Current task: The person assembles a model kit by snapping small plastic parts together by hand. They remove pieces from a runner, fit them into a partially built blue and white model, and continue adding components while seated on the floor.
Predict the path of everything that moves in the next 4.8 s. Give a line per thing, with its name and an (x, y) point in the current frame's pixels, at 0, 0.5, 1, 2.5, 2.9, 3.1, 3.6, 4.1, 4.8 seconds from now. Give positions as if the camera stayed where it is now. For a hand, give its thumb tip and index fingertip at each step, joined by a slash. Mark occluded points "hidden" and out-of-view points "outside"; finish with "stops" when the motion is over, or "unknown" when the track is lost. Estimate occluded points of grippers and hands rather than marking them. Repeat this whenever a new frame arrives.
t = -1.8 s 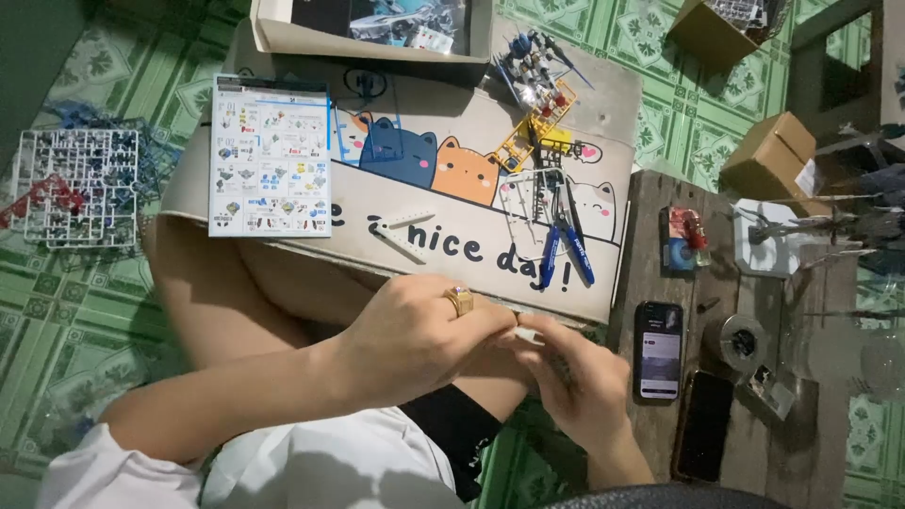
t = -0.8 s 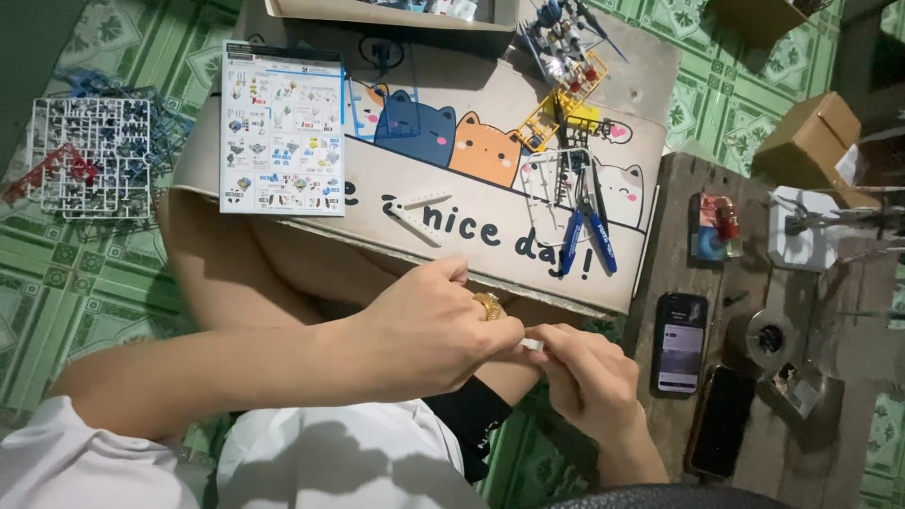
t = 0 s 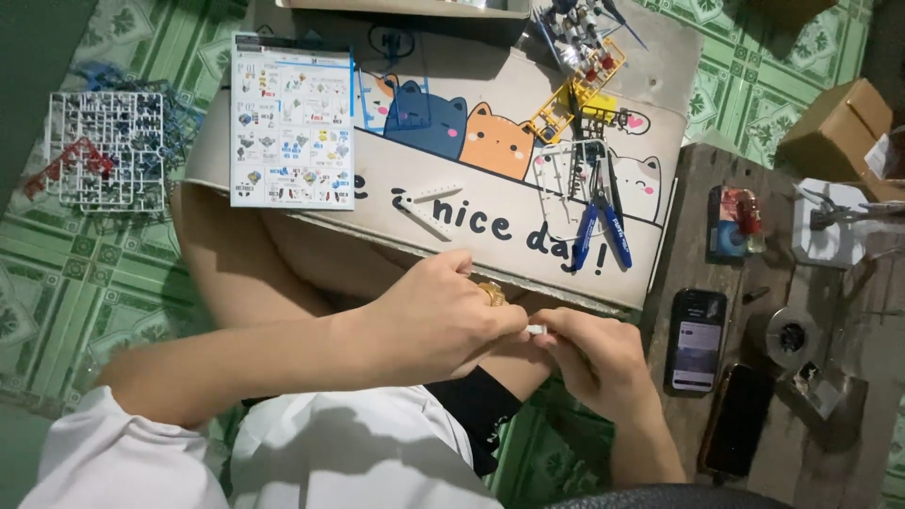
white stand arm: (534, 329) (529, 328) (534, 318) (546, 315) (524, 304) (505, 273) (537, 242) (427, 186) (386, 180)
small white connector clip: hidden hidden (545, 319) (574, 313) (555, 298) (574, 267) hidden hidden hidden
left hand: (522, 338)/(486, 335) (517, 333)/(484, 333) (514, 309)/(511, 342) (503, 328)/(511, 328) (487, 316)/(489, 319) (463, 289)/(472, 262) (390, 217)/(392, 209) (406, 204)/(403, 192) (397, 193)/(391, 197)
right hand: (534, 337)/(533, 322) (529, 339)/(529, 321) (565, 327)/(538, 308) (527, 326)/(524, 322) (518, 306)/(511, 312) (533, 277)/(527, 275) (523, 221)/(530, 217) (439, 184)/(431, 179) (400, 184)/(388, 185)

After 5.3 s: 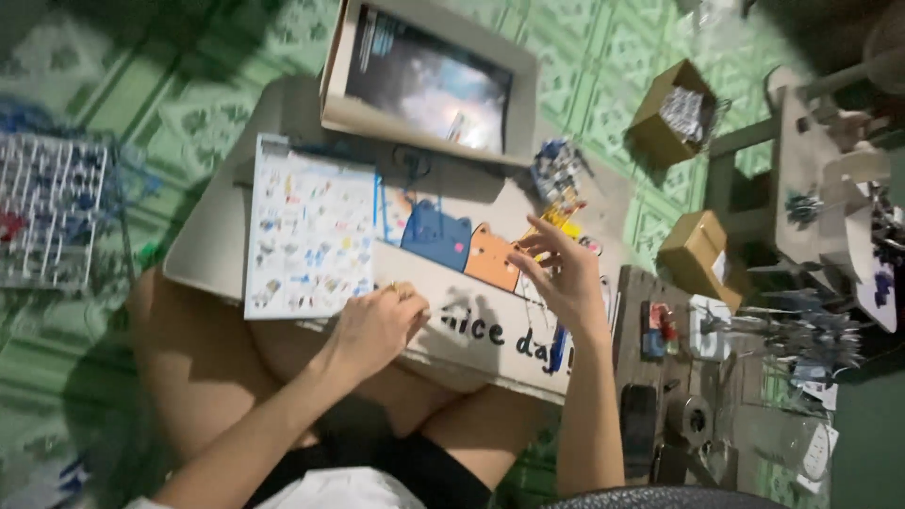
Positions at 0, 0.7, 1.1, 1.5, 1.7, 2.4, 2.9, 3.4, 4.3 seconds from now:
blue and white robot model: (559, 173) (560, 169) (594, 199) (627, 265) (608, 287) (573, 317) (619, 310) (600, 310) (554, 306)
left hand: (415, 311)/(415, 319) (423, 327)/(425, 305) (427, 319)/(431, 291) (450, 330)/(441, 290) (489, 335)/(483, 284) (571, 310)/(569, 260) (605, 312)/(646, 261) (597, 314)/(643, 276) (469, 337)/(478, 301)
right hand: (509, 259)/(528, 217) (556, 190)/(575, 187) (577, 210)/(606, 205) (591, 281)/(621, 273) (573, 304)/(618, 297) (576, 378)/(573, 336) (641, 367)/(659, 366) (591, 335)/(615, 284) (547, 325)/(578, 296)

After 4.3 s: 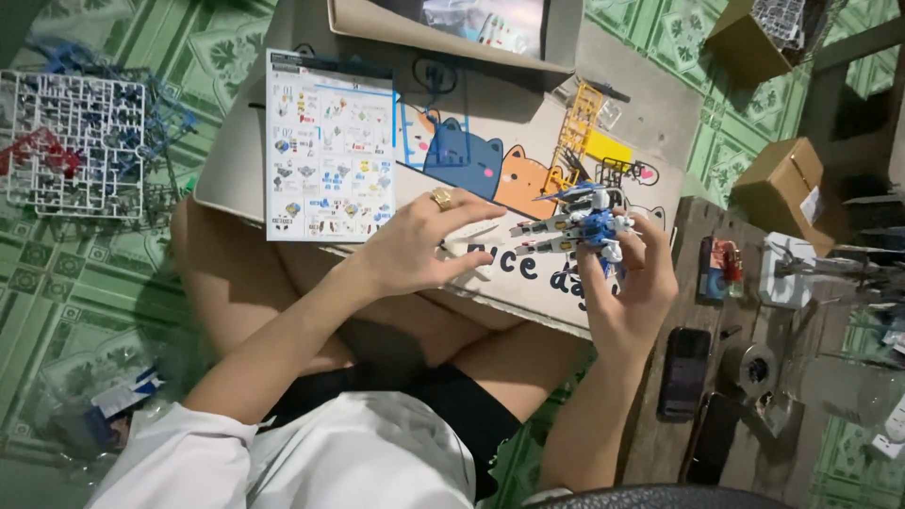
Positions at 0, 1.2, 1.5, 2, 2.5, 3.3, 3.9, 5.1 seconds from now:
blue and white robot model: (587, 226) (570, 225) (571, 227) (565, 228) (567, 230) stops
left hand: (487, 258)/(499, 218) (490, 248)/(502, 230) (497, 238)/(506, 223) (496, 229)/(509, 222) (496, 232)/(510, 223) (486, 240)/(502, 233) (479, 246)/(494, 223) (485, 248)/(493, 246)
right hand: (578, 248)/(619, 215) (558, 246)/(594, 220) (559, 244)/(594, 220) (554, 249)/(591, 220) (558, 248)/(595, 218) (543, 257)/(615, 225) (548, 263)/(627, 229) (508, 260)/(500, 249)

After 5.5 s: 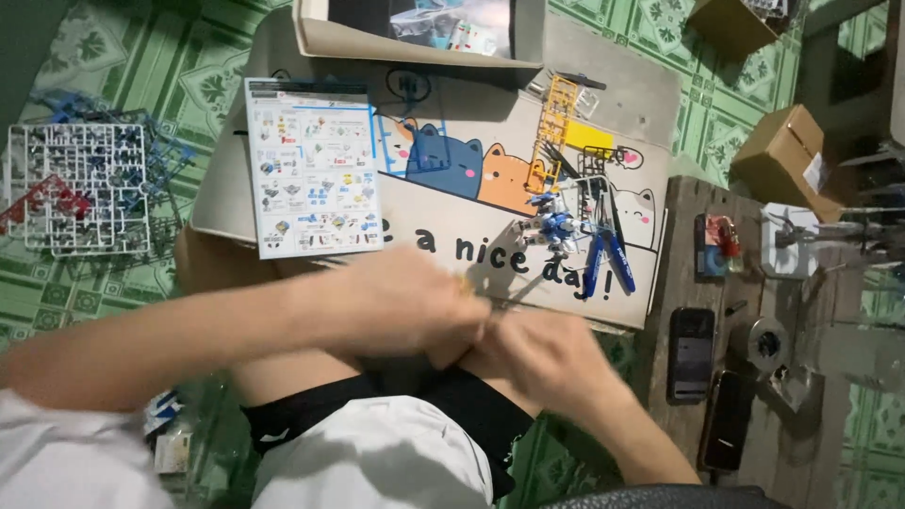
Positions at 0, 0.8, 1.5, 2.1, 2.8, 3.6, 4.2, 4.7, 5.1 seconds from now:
white V-shaped stand base: hidden (424, 216) (434, 219) (434, 219) (419, 232) (440, 301) (466, 323) (451, 328) (441, 327)
white stand arm: (445, 226) (413, 190) (419, 219) (419, 219) (400, 236) (454, 296) (471, 293) (477, 305) (479, 314)
small white connector clip: hidden (487, 282) (451, 292) (425, 285) (353, 274) (384, 308) (395, 313) hidden hidden
left hand: (464, 321)/(457, 313) (418, 164)/(438, 171) (413, 220)/(431, 196) (412, 297)/(421, 271) (359, 280)/(351, 265) (394, 311)/(397, 295) (396, 318)/(404, 301) (402, 328)/(410, 313) (411, 331)/(412, 320)
right hand: (488, 339)/(499, 352) (482, 298)/(483, 288) (457, 300)/(453, 282) (438, 284)/(443, 236) (399, 231)/(410, 238) (473, 284)/(450, 284) (493, 299)/(478, 307) (493, 311)/(471, 319) (488, 322)/(460, 326)

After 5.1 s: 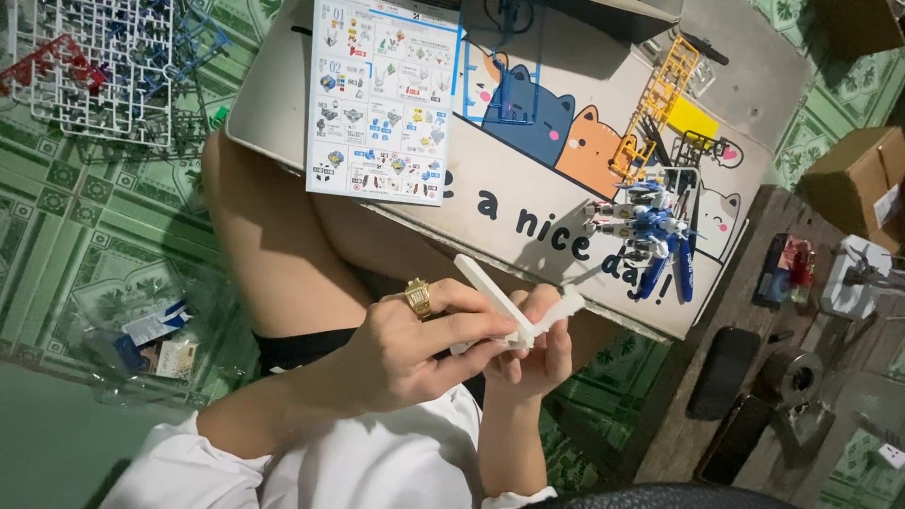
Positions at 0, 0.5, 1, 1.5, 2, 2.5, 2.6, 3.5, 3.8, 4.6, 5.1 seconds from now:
white V-shaped stand base: (506, 314) (507, 329) (509, 336) (510, 354) (507, 349) (490, 329) (494, 329) (510, 317) (515, 322) (524, 352) (536, 367)
white stand arm: (557, 312) (566, 352) (570, 363) (563, 334) (569, 351) (565, 379) (570, 375) (569, 360) (566, 368) (573, 337) (580, 334)
small white connector clip: hidden hidden (491, 337) (502, 339) (505, 335) (499, 306) (499, 305) (529, 337) (534, 334) (532, 332) (518, 342)
left hand: (506, 338)/(513, 328) (483, 349)/(498, 330) (482, 353)/(493, 339) (498, 356)/(506, 333) (501, 351)/(508, 332) (488, 316)/(512, 304) (488, 316)/(511, 303) (526, 346)/(528, 324) (521, 341)/(528, 319) (521, 341)/(525, 320) (505, 332)/(520, 329)
right hand: (567, 324)/(534, 322) (546, 350)/(540, 333) (544, 361)/(537, 341) (561, 339)/(539, 329) (548, 352)/(539, 334) (528, 348)/(529, 336) (531, 343)/(535, 330) (542, 352)/(550, 343) (543, 349)/(546, 350) (559, 347)/(551, 336) (584, 345)/(555, 342)

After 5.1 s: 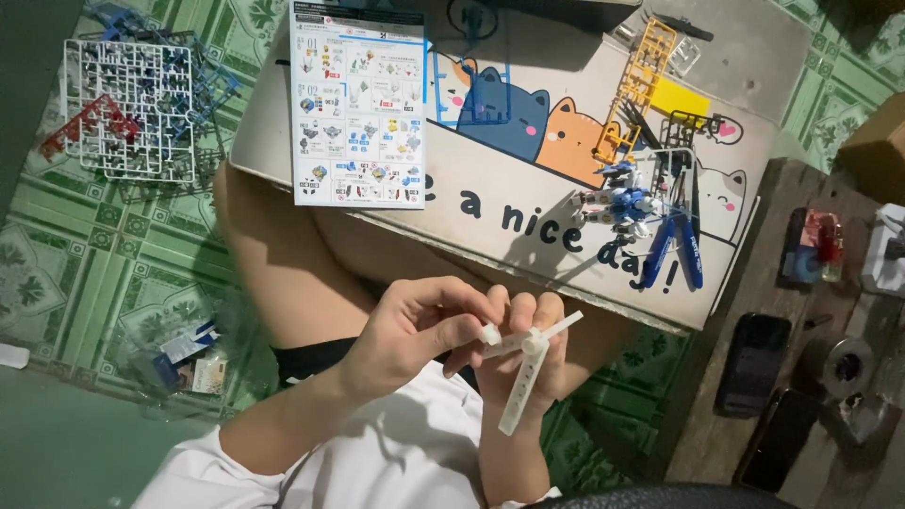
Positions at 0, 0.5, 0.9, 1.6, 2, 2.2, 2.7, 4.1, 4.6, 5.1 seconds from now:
white V-shaped stand base: (523, 362) (525, 359) (533, 361) (536, 372) (531, 375) (530, 373) (514, 378) (504, 392) (499, 382) (508, 394)
white stand arm: (561, 325) (543, 310) (543, 310) (550, 321) (555, 325) (556, 326) (566, 346) (568, 400) (553, 442) (576, 394)
small white connector clip: (489, 334) (489, 328) (494, 338) (498, 344) (499, 347) (507, 357) (513, 351) hidden hidden hidden
left hand: (475, 324)/(492, 322) (474, 319)/(493, 318) (475, 332)/(491, 325) (478, 348)/(497, 335) (482, 347)/(497, 338) (491, 361)/(503, 345) (502, 365)/(508, 344) (476, 382)/(477, 377) (469, 401)/(456, 424) (479, 385)/(489, 378)
right hand: (564, 336)/(538, 335) (552, 316)/(528, 323) (561, 322)/(535, 328) (560, 337)/(539, 338) (558, 341)/(536, 339) (557, 339)/(538, 338) (548, 352)/(534, 345) (528, 392)/(528, 385) (514, 418)/(511, 407) (533, 386)/(531, 375)

